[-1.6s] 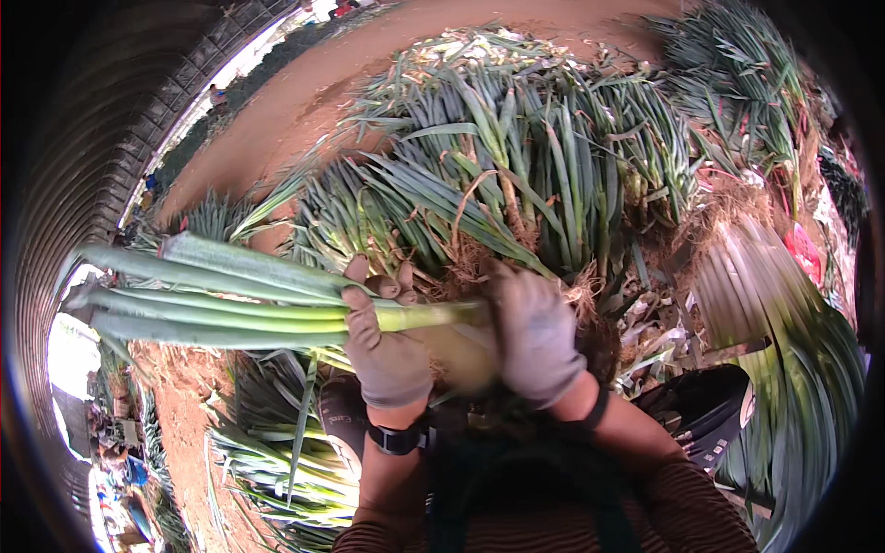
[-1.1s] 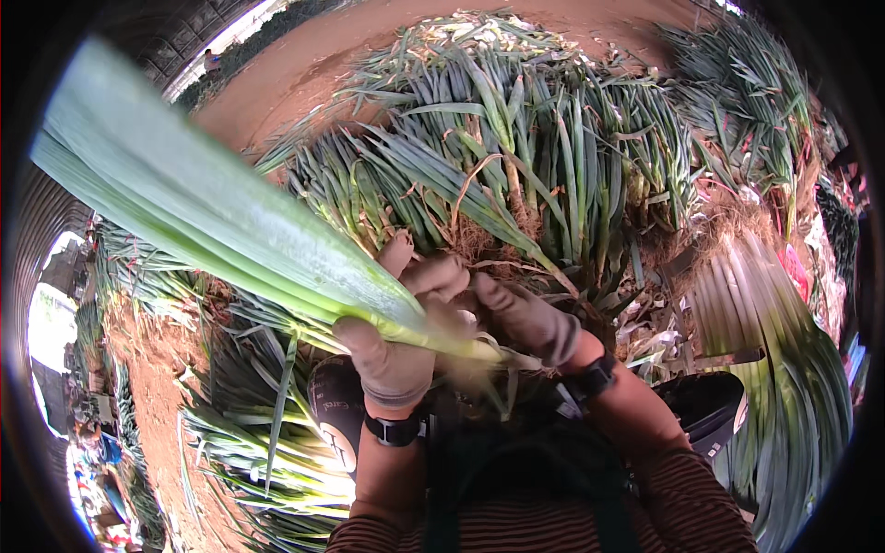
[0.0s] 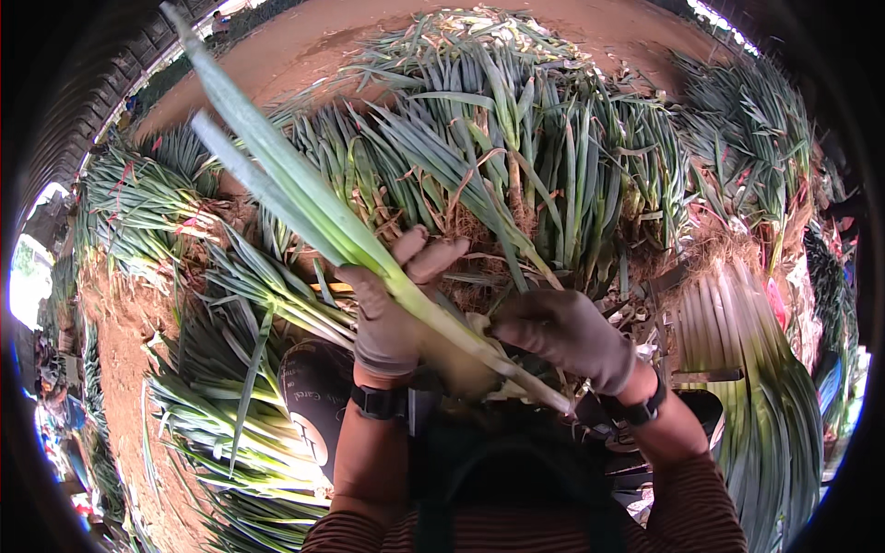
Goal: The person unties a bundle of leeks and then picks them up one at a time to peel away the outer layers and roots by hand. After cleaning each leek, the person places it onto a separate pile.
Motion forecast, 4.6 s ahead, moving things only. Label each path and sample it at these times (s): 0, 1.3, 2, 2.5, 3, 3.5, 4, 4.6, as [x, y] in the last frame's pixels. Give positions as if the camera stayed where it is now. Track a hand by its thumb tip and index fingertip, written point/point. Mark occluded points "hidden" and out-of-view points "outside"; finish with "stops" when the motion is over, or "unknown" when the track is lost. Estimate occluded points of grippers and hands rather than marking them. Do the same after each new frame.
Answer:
long green leek: [376, 263] [467, 315] [480, 295] [483, 294] [482, 293] [472, 296] [478, 297] [512, 300]
left hand: [339, 280]/[418, 237] [447, 335]/[541, 335] [488, 298]/[520, 295] [488, 325]/[517, 299] [503, 322]/[505, 305] [510, 312]/[505, 300] [513, 315]/[509, 307] [531, 348]/[542, 324]
right hand: [505, 339]/[504, 321] [508, 383]/[504, 369] [522, 356]/[511, 341] [532, 363]/[511, 349] [524, 352]/[524, 344] [511, 342]/[503, 339] [515, 335]/[511, 332] [525, 392]/[522, 381]

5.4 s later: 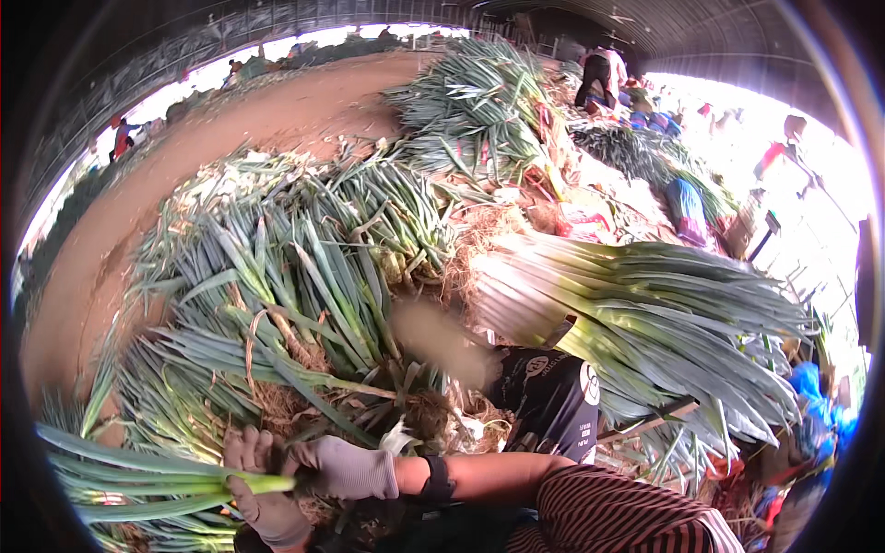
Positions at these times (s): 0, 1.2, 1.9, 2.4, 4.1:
long green leek: [228, 484] [235, 508] [340, 493] hidden [216, 536]
left hand: [237, 473]/[246, 449] [198, 500]/[234, 487] [212, 495]/[270, 511] [212, 495]/[250, 506] [192, 525]/[204, 534]
right hand: [306, 484]/[299, 473] [306, 471]/[316, 476] [339, 470]/[322, 460] [359, 420]/[361, 391] [555, 484]/[540, 477]

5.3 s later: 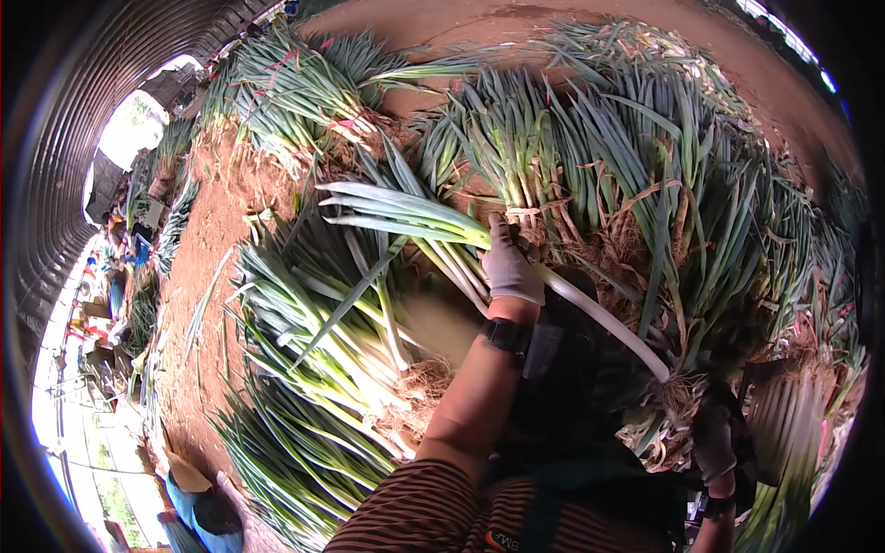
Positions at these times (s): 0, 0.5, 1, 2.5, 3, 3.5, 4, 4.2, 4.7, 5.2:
long green leek: [477, 235] [390, 194] [519, 207] hidden hidden hidden hidden hidden hidden hidden
long green leek: [664, 249] [664, 249] [664, 257] [672, 207] [638, 191] [625, 197] [662, 207] [688, 226] [702, 218] [670, 226]
left hand: [492, 212]/[509, 234] [376, 167]/[389, 173] [597, 238]/[602, 240] [624, 404]/[638, 389] [652, 283]/[652, 234] [646, 293]/[649, 269] [635, 359]/[628, 362] [671, 288]/[670, 297] [681, 355]/[688, 357] [695, 269]/[690, 263]
right hand: [690, 420]/[691, 418] [677, 402]/[682, 390] [669, 311]/[675, 310] [677, 351]/[683, 343] [661, 362]/[647, 366] [640, 365]/[618, 364] [696, 380]/[650, 401] [695, 377]/[652, 386] [707, 372]/[676, 378] [689, 367]/[688, 372]

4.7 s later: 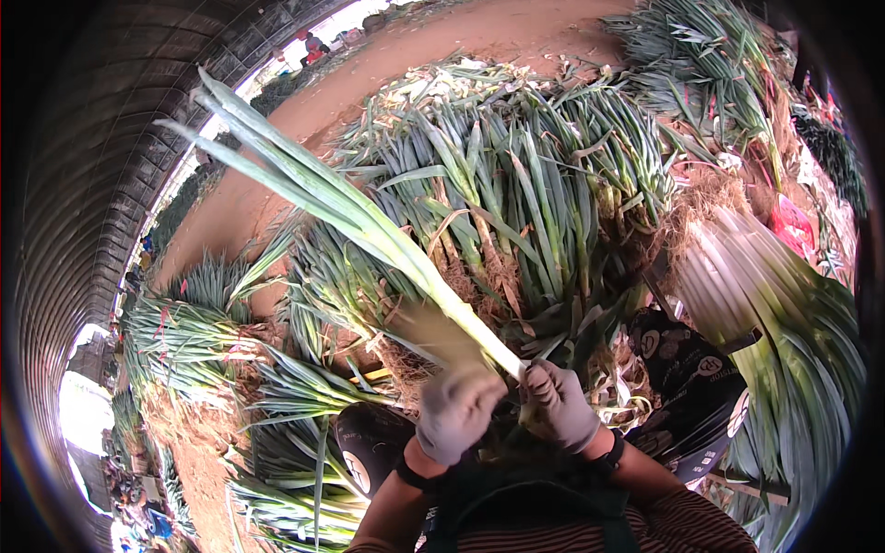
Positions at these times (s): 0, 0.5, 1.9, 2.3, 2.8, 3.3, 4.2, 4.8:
long green leek: [422, 274] [393, 312] [358, 356] [348, 389] [319, 411] [270, 417] [324, 407] [324, 407]
leeks with dry outer leaves: hidden hidden [432, 239] [432, 239] [432, 239] [432, 239] [434, 217] [403, 274]
peeled leek skin: hidden hidden hidden [465, 452] [602, 468] [530, 358] hidden hidden
left hand: [490, 385]/[491, 385] [424, 330]/[438, 316] [352, 343]/[376, 345] [319, 373]/[335, 372] [287, 400]/[304, 404] [245, 406]/[263, 404] [396, 341]/[408, 341] [420, 327]/[435, 329]
right hand: [530, 374]/[523, 391] [514, 382]/[528, 380] [495, 400]/[501, 363] [454, 455]/[478, 474] [631, 488]/[607, 463] [534, 385]/[536, 367] [459, 265]/[462, 261] [484, 352]/[495, 343]

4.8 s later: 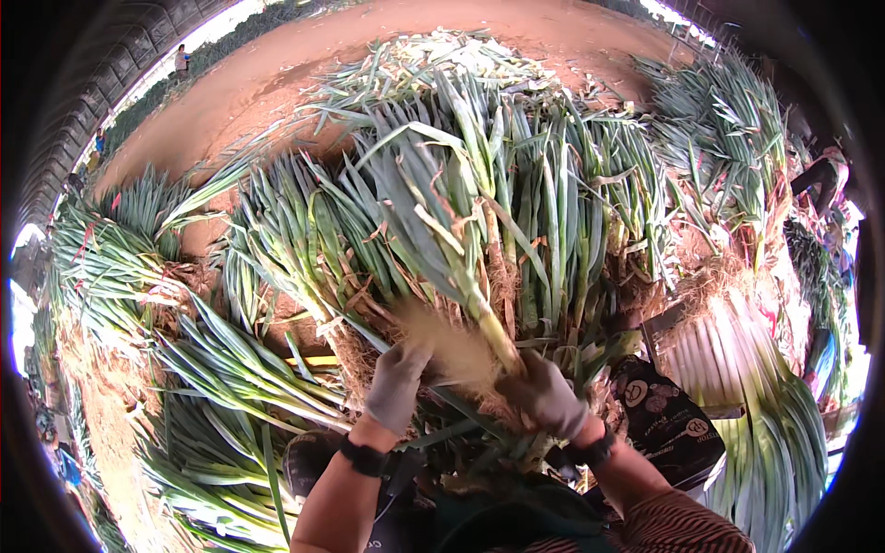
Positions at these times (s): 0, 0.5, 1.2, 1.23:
leeks with dry outer leaves: [463, 283] [491, 343] [544, 410] [542, 422]
left hand: [429, 341]/[440, 343] [498, 368]/[499, 358] [534, 423]/[534, 408] [537, 429]/[541, 417]
right hand: [498, 384]/[506, 372] [510, 365]/[503, 362] [541, 379]/[529, 364] [552, 381]/[537, 366]

